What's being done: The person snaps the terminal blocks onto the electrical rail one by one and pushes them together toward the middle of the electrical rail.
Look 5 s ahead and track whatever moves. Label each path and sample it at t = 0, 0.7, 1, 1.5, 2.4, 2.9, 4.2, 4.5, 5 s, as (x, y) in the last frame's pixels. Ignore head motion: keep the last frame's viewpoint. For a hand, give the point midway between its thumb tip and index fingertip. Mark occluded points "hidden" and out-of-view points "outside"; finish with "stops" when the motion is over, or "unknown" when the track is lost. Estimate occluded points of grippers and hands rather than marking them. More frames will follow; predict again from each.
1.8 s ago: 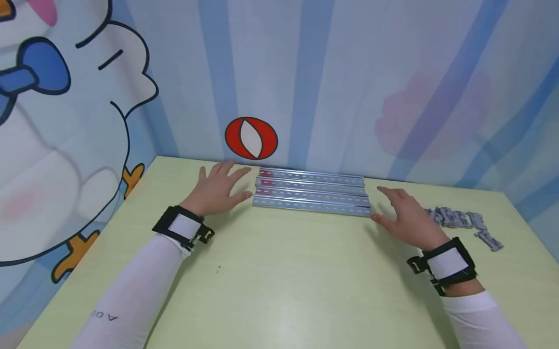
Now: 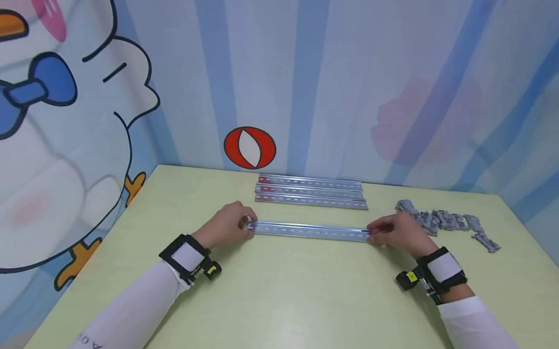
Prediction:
slotted metal DIN rail: (309, 231) (308, 252) stops
gray terminal block: (486, 241) (486, 241) (486, 241) (486, 241) (482, 238) (472, 239) (377, 253) stops
left hand: (257, 225) (253, 245) (258, 245) (270, 261) unknown
right hand: (360, 229) (362, 247) (363, 244) (410, 221) (469, 236) (459, 236) (371, 243) stops

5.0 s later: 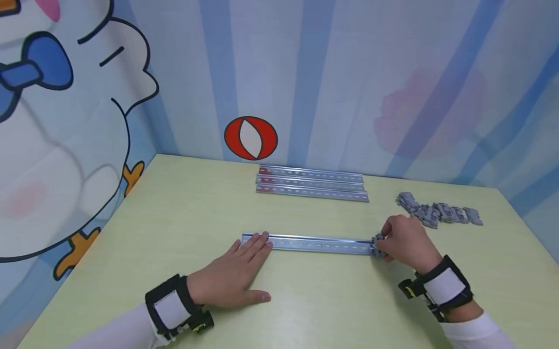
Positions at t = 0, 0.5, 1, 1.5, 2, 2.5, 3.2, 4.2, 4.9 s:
gray terminal block: (378, 245) (376, 244) (377, 243) (370, 244) (354, 243) (335, 243) (321, 242) (308, 240) (303, 240)
right hand: (371, 236) (367, 236) (367, 235) (361, 233) (347, 233) (331, 232) (316, 231) (304, 231) (298, 230)

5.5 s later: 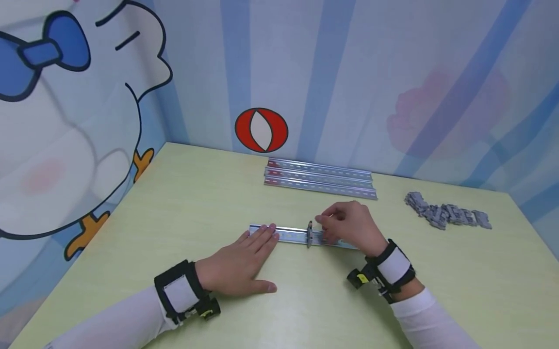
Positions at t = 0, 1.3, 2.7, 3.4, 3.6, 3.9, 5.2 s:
gray terminal block: hidden (438, 217) (426, 215) (387, 240) (385, 241) (384, 241) (378, 238)
right hand: (314, 216) (429, 215) (411, 210) (378, 232) (375, 233) (375, 234) (370, 229)

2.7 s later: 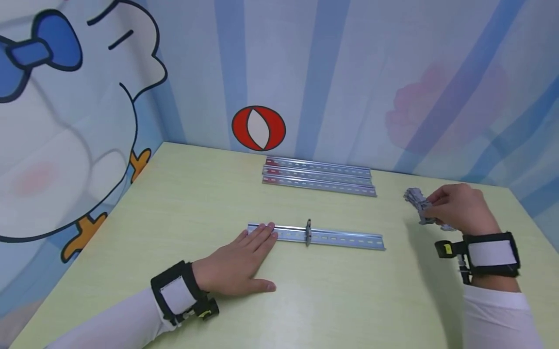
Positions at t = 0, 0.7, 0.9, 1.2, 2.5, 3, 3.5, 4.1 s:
gray terminal block: (426, 212) (387, 238) (385, 238) (384, 239) (378, 236) (361, 234) (349, 234) (338, 234)
right hand: (411, 207) (377, 229) (375, 231) (374, 232) (369, 227) (354, 225) (345, 224) (335, 226)

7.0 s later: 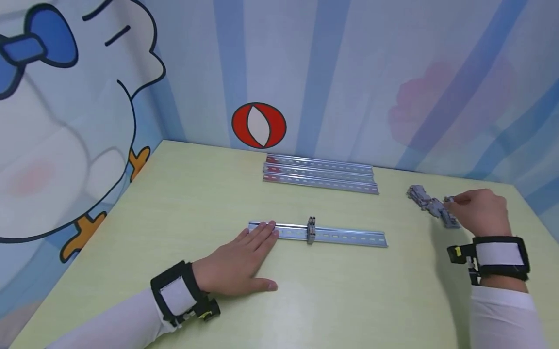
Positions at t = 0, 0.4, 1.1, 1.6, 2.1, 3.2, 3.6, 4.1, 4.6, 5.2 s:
gray terminal block: (449, 218) (449, 219) (448, 217) (442, 217) (415, 210) (386, 238) stops
right hand: (435, 201) (440, 218) (439, 213) (427, 213) (402, 210) (379, 231) (378, 230) (378, 229) (374, 232) (374, 226)

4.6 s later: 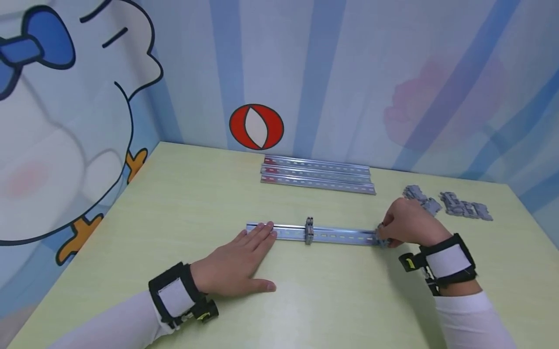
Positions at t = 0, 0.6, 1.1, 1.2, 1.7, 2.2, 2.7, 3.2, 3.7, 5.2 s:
gray terminal block: (383, 235) (381, 234) (368, 234) (365, 233) (353, 233) (352, 232) (331, 231) (314, 230) stops
right hand: (372, 231) (371, 226) (360, 227) (356, 227) (346, 225) (346, 225) (328, 224) (312, 224) (312, 223) (370, 228)

